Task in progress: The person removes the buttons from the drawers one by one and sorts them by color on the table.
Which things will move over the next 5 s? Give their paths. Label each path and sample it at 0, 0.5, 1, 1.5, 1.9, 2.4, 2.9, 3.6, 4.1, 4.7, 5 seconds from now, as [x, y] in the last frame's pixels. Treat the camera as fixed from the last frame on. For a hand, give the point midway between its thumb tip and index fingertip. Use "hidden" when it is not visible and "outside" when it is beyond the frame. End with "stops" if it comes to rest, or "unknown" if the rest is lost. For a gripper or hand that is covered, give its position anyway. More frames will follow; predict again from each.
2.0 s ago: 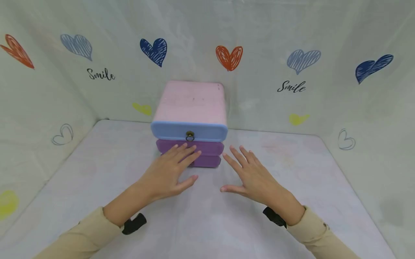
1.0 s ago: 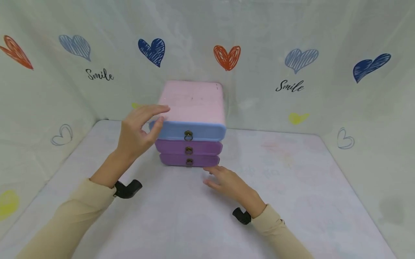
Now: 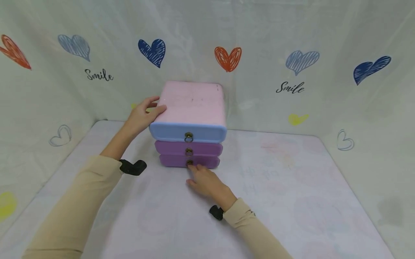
purple drawer with ring pull: [189, 161] [189, 161] [190, 160] [190, 161] [190, 163] [189, 166] [188, 169] [187, 175] [186, 179] [187, 184] [187, 186]
right hand: [185, 174] [185, 173] [187, 171] [187, 172] [187, 176] [187, 183] [187, 190] [186, 204] [186, 212] [186, 225] [184, 230]

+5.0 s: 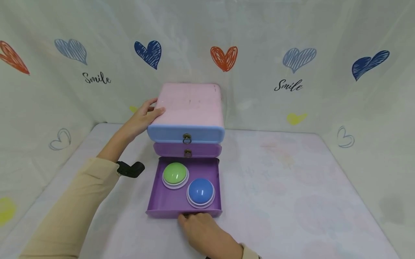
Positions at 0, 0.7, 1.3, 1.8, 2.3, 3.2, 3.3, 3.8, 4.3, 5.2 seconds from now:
blue dome button: [200, 193] [200, 193] [200, 193] [200, 193] [200, 193] [201, 194] [202, 195] [200, 195] [200, 193] [209, 178]
right hand: [184, 230] [185, 234] [182, 239] [190, 220] [201, 200] [192, 203] [191, 203] [191, 203] [190, 199] [199, 184]

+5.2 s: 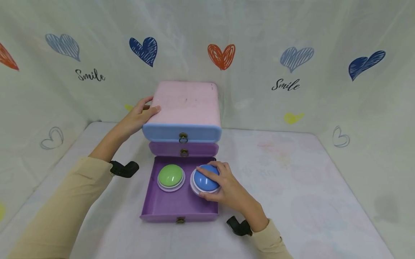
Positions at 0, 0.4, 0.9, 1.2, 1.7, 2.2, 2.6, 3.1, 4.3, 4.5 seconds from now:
blue dome button: [206, 179] [218, 173] [230, 166] [236, 164] [243, 164] [247, 165] [242, 165] [240, 164] stops
right hand: [195, 184] [209, 175] [223, 168] [228, 166] [236, 166] [241, 166] [236, 165] stops

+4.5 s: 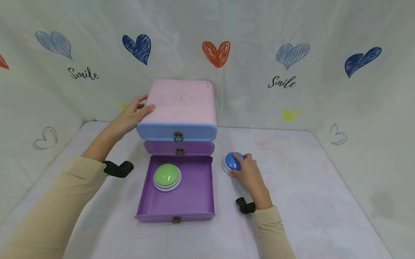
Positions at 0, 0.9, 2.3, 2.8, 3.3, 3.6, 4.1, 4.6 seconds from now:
right hand: [230, 163] [217, 162] [161, 182] [160, 184] [161, 184] [159, 184] [159, 183] [155, 184]

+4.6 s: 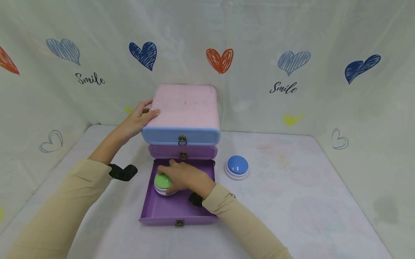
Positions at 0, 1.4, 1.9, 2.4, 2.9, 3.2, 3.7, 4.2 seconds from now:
green dome button: [165, 182] [200, 176] [222, 172] [244, 168] [256, 165] [261, 163] [265, 165] [266, 167]
right hand: [159, 187] [193, 180] [216, 175] [240, 171] [253, 167] [259, 164] [263, 165] [264, 167]

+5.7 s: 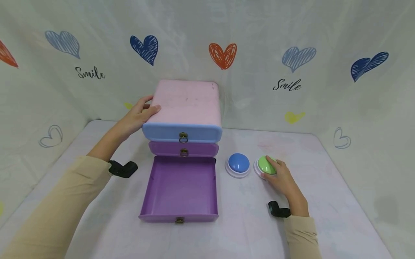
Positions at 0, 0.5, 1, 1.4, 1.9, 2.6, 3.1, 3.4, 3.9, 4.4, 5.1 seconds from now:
right hand: [265, 166] [259, 161] [239, 170] [211, 193] [185, 228] [175, 240] [175, 238] [179, 241] [178, 240] [179, 240] [180, 233]

